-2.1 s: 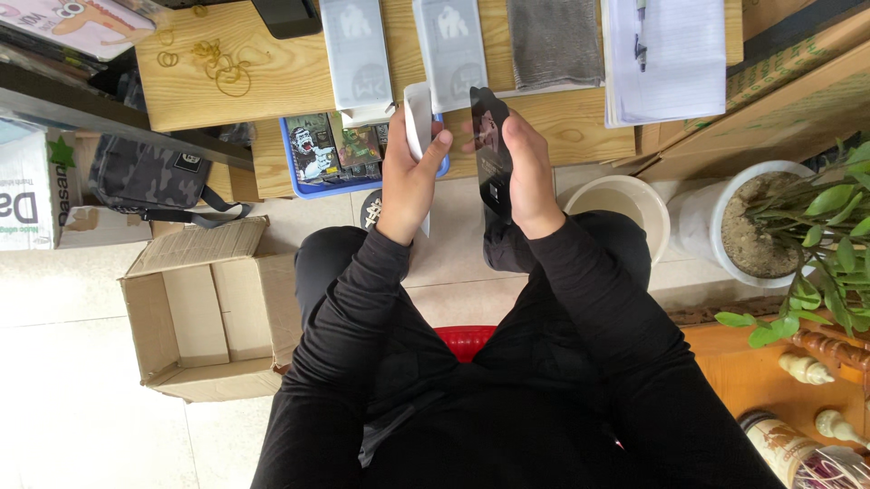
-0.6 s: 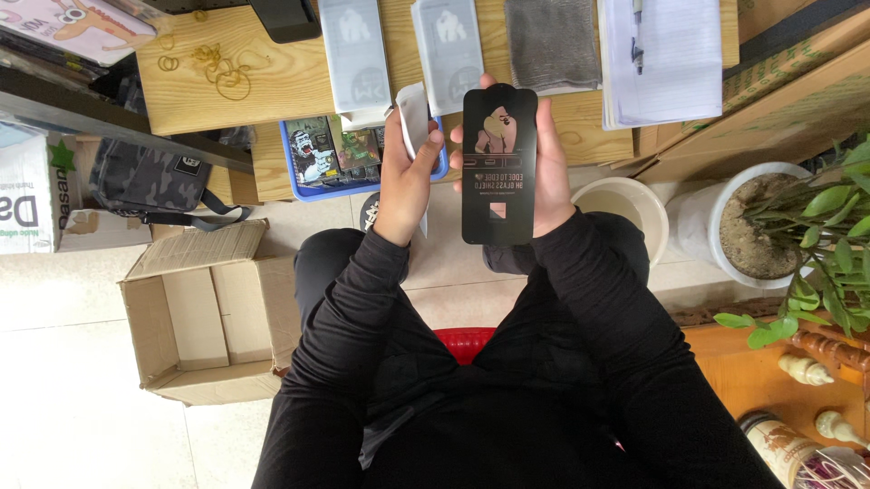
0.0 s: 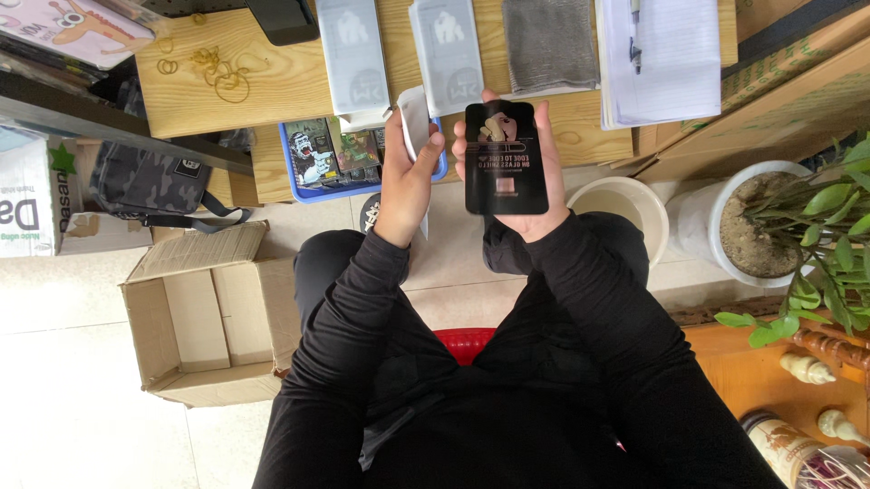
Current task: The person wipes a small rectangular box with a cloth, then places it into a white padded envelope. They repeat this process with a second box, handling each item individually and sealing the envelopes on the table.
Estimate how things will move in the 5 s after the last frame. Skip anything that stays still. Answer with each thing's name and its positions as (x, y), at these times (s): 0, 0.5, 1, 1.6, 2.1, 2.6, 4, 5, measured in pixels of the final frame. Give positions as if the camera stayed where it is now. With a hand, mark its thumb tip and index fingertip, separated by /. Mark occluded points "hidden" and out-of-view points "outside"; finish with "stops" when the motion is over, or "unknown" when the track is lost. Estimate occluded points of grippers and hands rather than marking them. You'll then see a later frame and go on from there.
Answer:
black glass screen protector with gorilla print: (504, 158) (487, 171) (455, 153) (452, 165) (487, 192) (550, 155) (537, 144) (511, 125)
white translucent sleeve envelope: (415, 128) (412, 130) (420, 150) (440, 241) (453, 263) (454, 192) (469, 248) (483, 207)
left hand: (438, 140)/(423, 111) (437, 151)/(424, 111) (431, 156)/(467, 130) (415, 154)/(478, 151) (455, 169)/(511, 170) (457, 173)/(459, 160) (502, 220)/(502, 222) (465, 163)/(467, 163)
right hand: (542, 110)/(486, 102) (542, 148)/(479, 102) (505, 132)/(487, 98) (496, 165)/(496, 123) (536, 158)/(487, 99) (621, 89)/(545, 63) (613, 95)/(545, 65) (565, 105)/(510, 87)

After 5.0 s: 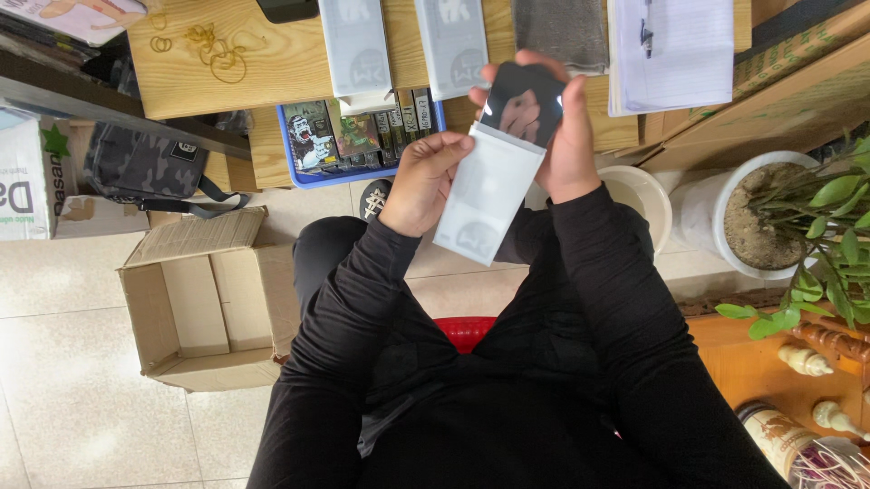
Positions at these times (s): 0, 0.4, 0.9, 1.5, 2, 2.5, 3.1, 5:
black glass screen protector with gorilla print: (521, 109) (474, 100) hidden hidden hidden hidden hidden hidden
white translucent sleeve envelope: (488, 194) (464, 162) (464, 161) (457, 109) (459, 107) (457, 103) (460, 103) (350, 37)
left hand: (470, 148)/(472, 149) (437, 126)/(439, 125) (467, 140)/(460, 125) (457, 129)/(397, 119) (430, 117)/(409, 126) (408, 109)/(412, 95) (444, 121)/(412, 107) (328, 63)/(330, 39)
right hand: (579, 88)/(520, 68) (481, 136)/(482, 101) (474, 137)/(475, 110) (467, 126)/(518, 119) (487, 117)/(512, 104) (500, 112)/(513, 75) (495, 108)/(510, 100) (567, 348)/(518, 389)

